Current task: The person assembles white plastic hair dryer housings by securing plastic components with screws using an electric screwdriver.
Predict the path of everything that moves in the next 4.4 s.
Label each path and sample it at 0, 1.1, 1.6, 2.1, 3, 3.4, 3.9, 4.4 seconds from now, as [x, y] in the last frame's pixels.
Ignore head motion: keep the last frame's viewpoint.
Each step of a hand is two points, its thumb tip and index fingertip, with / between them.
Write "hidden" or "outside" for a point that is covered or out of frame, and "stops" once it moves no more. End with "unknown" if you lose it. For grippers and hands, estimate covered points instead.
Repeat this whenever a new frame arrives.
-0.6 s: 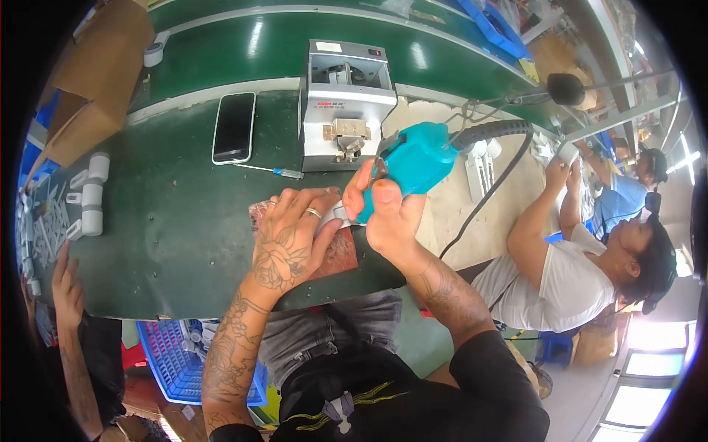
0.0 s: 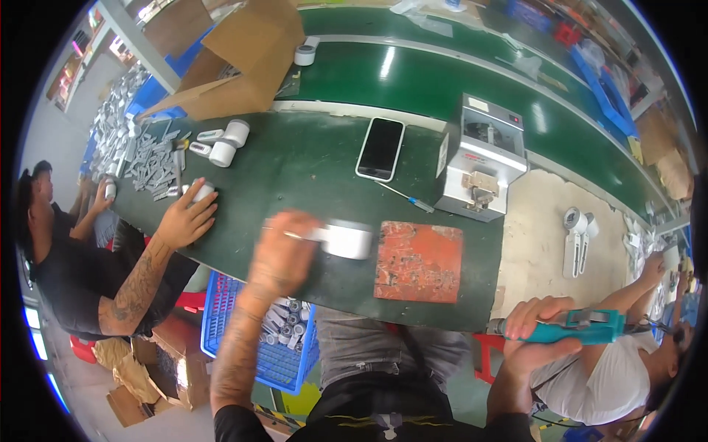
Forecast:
teal electric screwdriver: [566, 328] [558, 336] [588, 257] [535, 166] [527, 208] [557, 182] [545, 194] [531, 233]
white hair dryer housing: [337, 238] [243, 202] stops
white hair dryer housing: [573, 234] [575, 242] [494, 262] [478, 254] [470, 251] [477, 252] [477, 255] [462, 256]
left hand: [309, 241]/[315, 224] [548, 248]/[541, 233] [448, 261]/[452, 246] [457, 269]/[452, 246] [455, 267]/[447, 246] [455, 261]/[453, 243] stops
right hand: [582, 350]/[546, 311] [539, 345]/[540, 320] [585, 266]/[542, 226] [515, 159]/[498, 160] [507, 212]/[487, 210] [539, 172]/[513, 164] [524, 184]/[503, 183] [514, 237]/[490, 226]

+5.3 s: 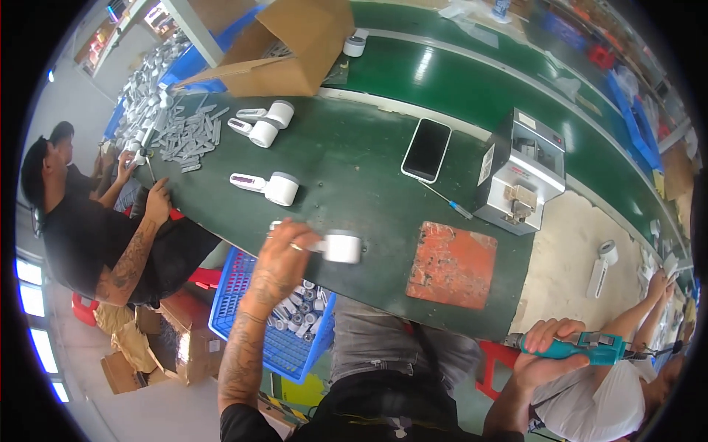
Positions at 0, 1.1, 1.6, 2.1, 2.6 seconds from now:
teal electric screwdriver: [577, 348] [574, 356] [585, 369] [582, 301] [578, 185]
white hair dryer housing: [332, 245] [384, 212] stops
white hair dryer housing: [603, 264] [603, 264] [601, 255] [529, 281] [500, 266]
left hand: [305, 251]/[316, 239] [491, 236]/[495, 213] [595, 271]/[585, 258] [505, 285]/[506, 271] [480, 275]/[489, 251]
right hand: [588, 364]/[561, 332] [562, 367]/[553, 333] [575, 373]/[572, 346] [578, 301]/[561, 286] [567, 178]/[543, 171]

